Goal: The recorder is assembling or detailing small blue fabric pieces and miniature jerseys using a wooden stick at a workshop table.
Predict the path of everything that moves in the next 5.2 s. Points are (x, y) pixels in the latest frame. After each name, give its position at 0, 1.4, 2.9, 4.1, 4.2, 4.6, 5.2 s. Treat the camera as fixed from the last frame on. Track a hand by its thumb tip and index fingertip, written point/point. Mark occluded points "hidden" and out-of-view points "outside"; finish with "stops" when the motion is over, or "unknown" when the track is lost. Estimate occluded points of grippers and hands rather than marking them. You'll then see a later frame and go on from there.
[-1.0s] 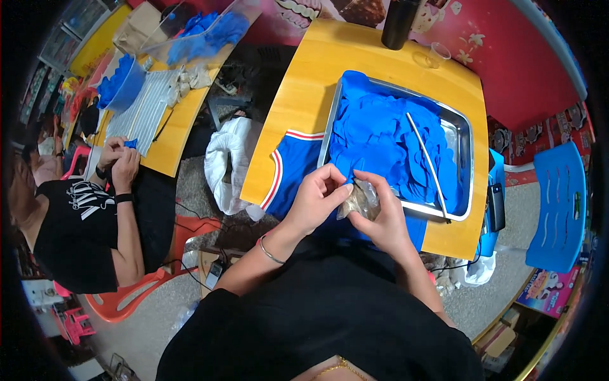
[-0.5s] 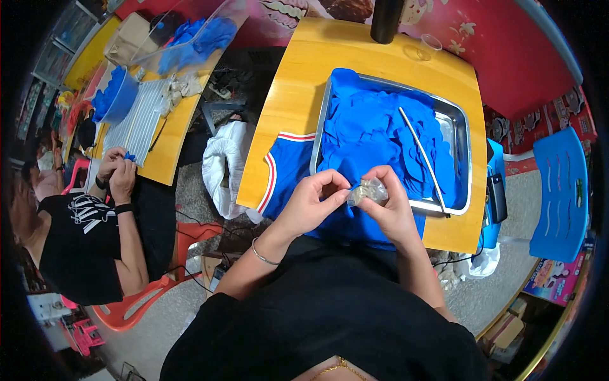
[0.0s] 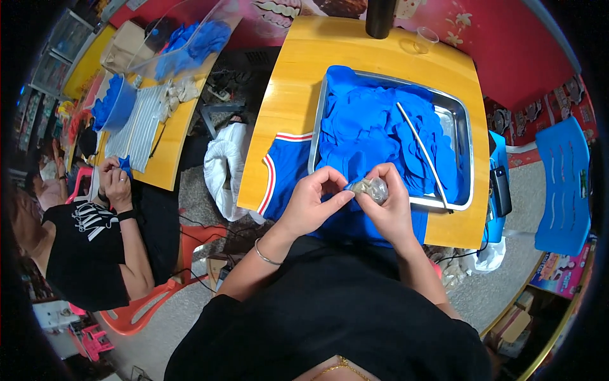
small clear plastic bag of glue: (369, 190) (378, 186) (381, 213) (365, 223) (365, 221) (369, 213) (361, 215)
small blue fabric piece: (350, 173) (354, 174) (348, 200) (347, 207) stops
left hand: (353, 192)/(349, 186) (361, 191)/(355, 188) (360, 205)/(353, 196) (356, 206)/(359, 200) (358, 206)/(361, 199) (358, 209)/(360, 201) (343, 211)/(347, 204)
right hand: (361, 189)/(373, 177) (368, 183)/(374, 175) (375, 222)/(376, 190) (369, 222)/(365, 211) (368, 222)/(365, 210) (368, 217)/(373, 208) (360, 217)/(366, 208)

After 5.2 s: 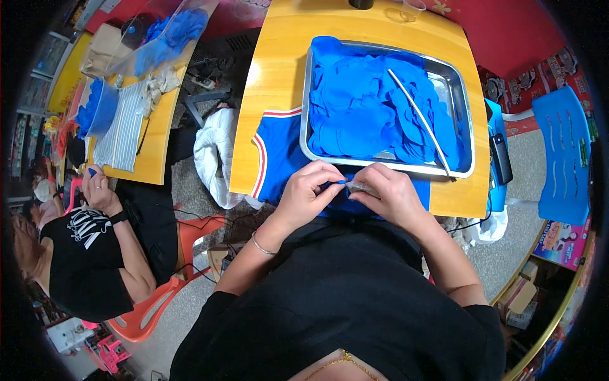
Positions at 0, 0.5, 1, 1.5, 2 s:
small clear plastic bag of glue: (362, 189) (359, 186) (346, 189) stops
small blue fabric piece: (342, 182) (339, 185) (335, 183) (331, 183) (327, 181)
left hand: (341, 186)/(345, 178) (341, 186)/(343, 182) (340, 185)/(342, 182) (337, 183)/(337, 180) (326, 177)/(326, 175)
right hand: (360, 191)/(365, 181) (364, 189)/(364, 182) (354, 189)/(359, 188) (351, 192)/(358, 187) (347, 195)/(351, 185)

